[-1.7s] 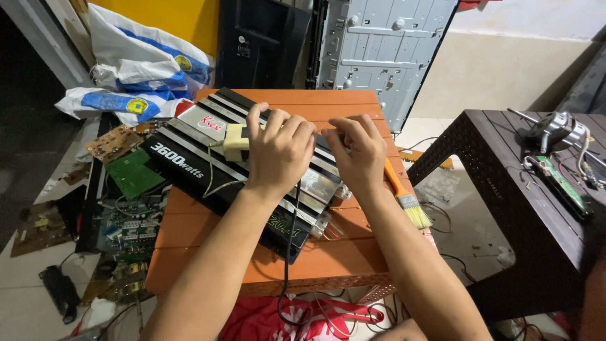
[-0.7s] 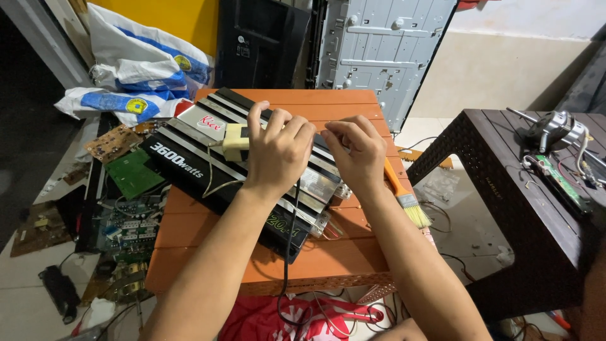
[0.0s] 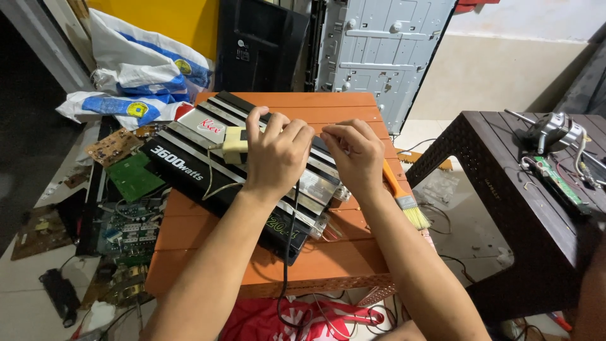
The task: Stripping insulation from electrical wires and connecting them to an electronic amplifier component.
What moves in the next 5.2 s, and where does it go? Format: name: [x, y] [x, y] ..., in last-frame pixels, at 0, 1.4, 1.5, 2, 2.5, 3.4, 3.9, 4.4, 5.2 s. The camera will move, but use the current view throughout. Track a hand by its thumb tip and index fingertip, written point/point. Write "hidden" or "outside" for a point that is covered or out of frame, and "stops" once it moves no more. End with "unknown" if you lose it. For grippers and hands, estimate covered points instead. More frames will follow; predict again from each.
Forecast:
left hand: [307, 126]/[309, 133] [315, 127]/[314, 128] [317, 128]/[317, 127] [315, 130]/[315, 131] [312, 130]/[314, 132] [319, 134]/[321, 134] stops
right hand: [324, 132]/[325, 131] [331, 130]/[329, 134] [332, 129]/[328, 138] [343, 125]/[337, 130] [328, 130]/[328, 134] [332, 127]/[333, 142] [333, 127]/[332, 140] [332, 129]/[331, 140] [330, 133]/[329, 137]

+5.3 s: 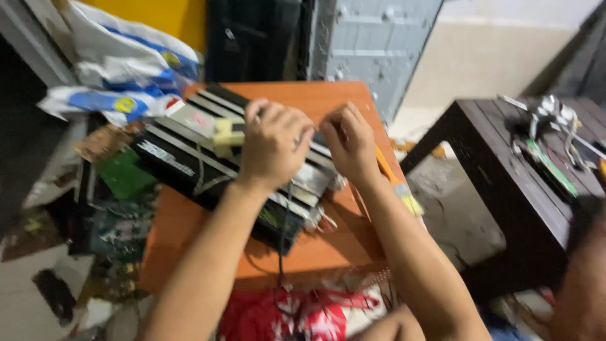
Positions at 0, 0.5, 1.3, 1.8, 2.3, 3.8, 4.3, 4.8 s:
short thin white wire: [318, 127] [320, 121] [344, 198] [361, 253] [355, 243] [351, 241] stops
silver utility knife blade: hidden [385, 217] [385, 217] [387, 219] [386, 219] [414, 230] [382, 240] [395, 231]
left hand: [315, 125]/[312, 125] [311, 120]/[314, 114] [346, 225]/[354, 208] [357, 243]/[365, 236] [350, 245]/[356, 241] [350, 247]/[352, 248] stops
right hand: [323, 119]/[323, 126] [397, 143]/[392, 141] [387, 257]/[393, 229] [391, 255]/[395, 236] [389, 255]/[391, 232] [423, 250]/[420, 235] [397, 250]/[399, 248] [401, 247]/[406, 244]

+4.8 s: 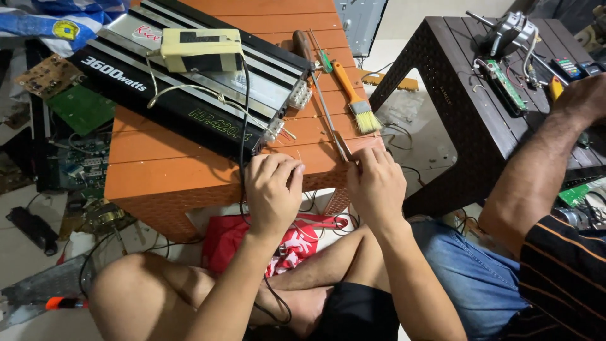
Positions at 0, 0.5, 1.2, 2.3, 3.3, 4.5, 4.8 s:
short thin white wire: [299, 158] [304, 158] [303, 160] [296, 160] [315, 166] [312, 180] [323, 173]
silver utility knife blade: [344, 148] [331, 148] [310, 160] [302, 156] hidden [353, 178] [340, 159]
left hand: [300, 164]/[301, 165] [304, 163]/[305, 164] [306, 164]/[306, 164] [299, 161]/[295, 165] [311, 174]/[314, 173] [323, 174]/[322, 171] [319, 176]/[321, 179]
right hand: [351, 165]/[354, 160] [343, 162]/[346, 155] [320, 165]/[320, 162] [305, 159]/[311, 157] [339, 163]/[343, 162] [348, 181]/[353, 180] [341, 165]/[343, 166]

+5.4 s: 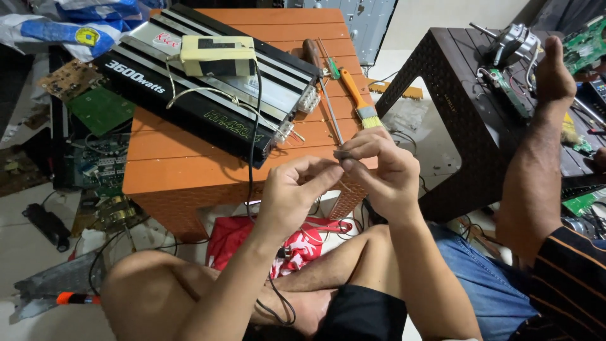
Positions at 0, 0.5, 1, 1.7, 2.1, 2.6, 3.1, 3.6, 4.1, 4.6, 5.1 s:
short thin white wire: [337, 164] [333, 162] [330, 155] [322, 147] [318, 159] [323, 145] [316, 145] [323, 140] [319, 145] [316, 139] [311, 136]
silver utility knife blade: [342, 154] [348, 160] [332, 159] [322, 154] [337, 120] [330, 144] [322, 144] [331, 138] [325, 145] [321, 145] [330, 135]
left hand: [341, 170]/[341, 173] [330, 169]/[330, 165] [328, 165]/[328, 161] [318, 161]/[319, 157] [318, 158]/[321, 159] [319, 148]/[325, 148] [314, 148]/[323, 148] [319, 145]/[326, 148] [318, 148]/[325, 151] [314, 148]/[323, 151] [308, 146]/[315, 150]
right hand: [341, 157]/[345, 159] [350, 158]/[353, 156] [346, 162]/[343, 165] [342, 166]/[333, 156] [355, 139]/[349, 135] [345, 158]/[340, 146] [335, 151]/[334, 146] [339, 145]/[335, 144] [342, 148]/[335, 145] [337, 151]/[331, 148] [342, 139]/[337, 136]

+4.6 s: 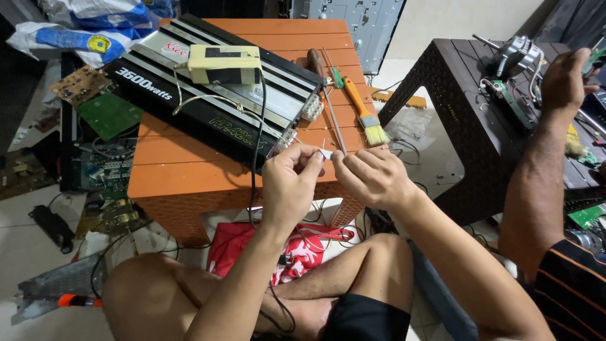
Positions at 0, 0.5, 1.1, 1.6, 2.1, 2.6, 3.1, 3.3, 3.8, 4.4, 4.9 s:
short thin white wire: [322, 148] [317, 144] [314, 138] [315, 131] [313, 134] [314, 137] [316, 140] [312, 144] [312, 147] [307, 154] [315, 145]
silver utility knife blade: [327, 153] [335, 144] [320, 142] [322, 136] [318, 139] [349, 126] [345, 131] [344, 133] [341, 139] stops
left hand: [320, 156]/[328, 159] [313, 154]/[321, 158] [312, 147]/[317, 145] [313, 145]/[318, 141] [312, 146]/[320, 142] [310, 146]/[313, 143] [311, 145]/[313, 146] [314, 145]/[313, 147] [310, 145]/[307, 154] [306, 155]/[305, 158] [318, 146]/[309, 147]
right hand: [342, 160]/[337, 156] [348, 147]/[342, 145] [337, 146]/[330, 144] [338, 142]/[333, 140] [334, 140]/[330, 138] [347, 123]/[353, 120] [325, 135]/[313, 130] [320, 137]/[318, 139] [347, 114]/[347, 118] [397, 144]/[393, 135] [323, 139]/[320, 138]

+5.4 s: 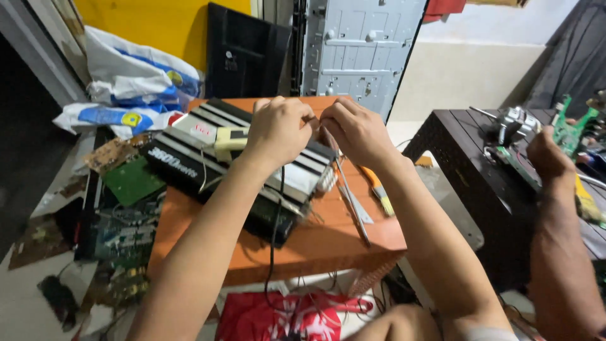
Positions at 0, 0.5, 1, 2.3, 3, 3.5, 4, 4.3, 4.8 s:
left hand: [313, 121]/[312, 125] [306, 111]/[304, 115] [306, 120]/[308, 121] stops
right hand: [325, 119]/[328, 120] [315, 114]/[316, 113] [315, 117]/[315, 118] [314, 117]/[315, 118] [317, 118]/[317, 119] [316, 116]/[316, 114] [316, 117]/[315, 118] stops

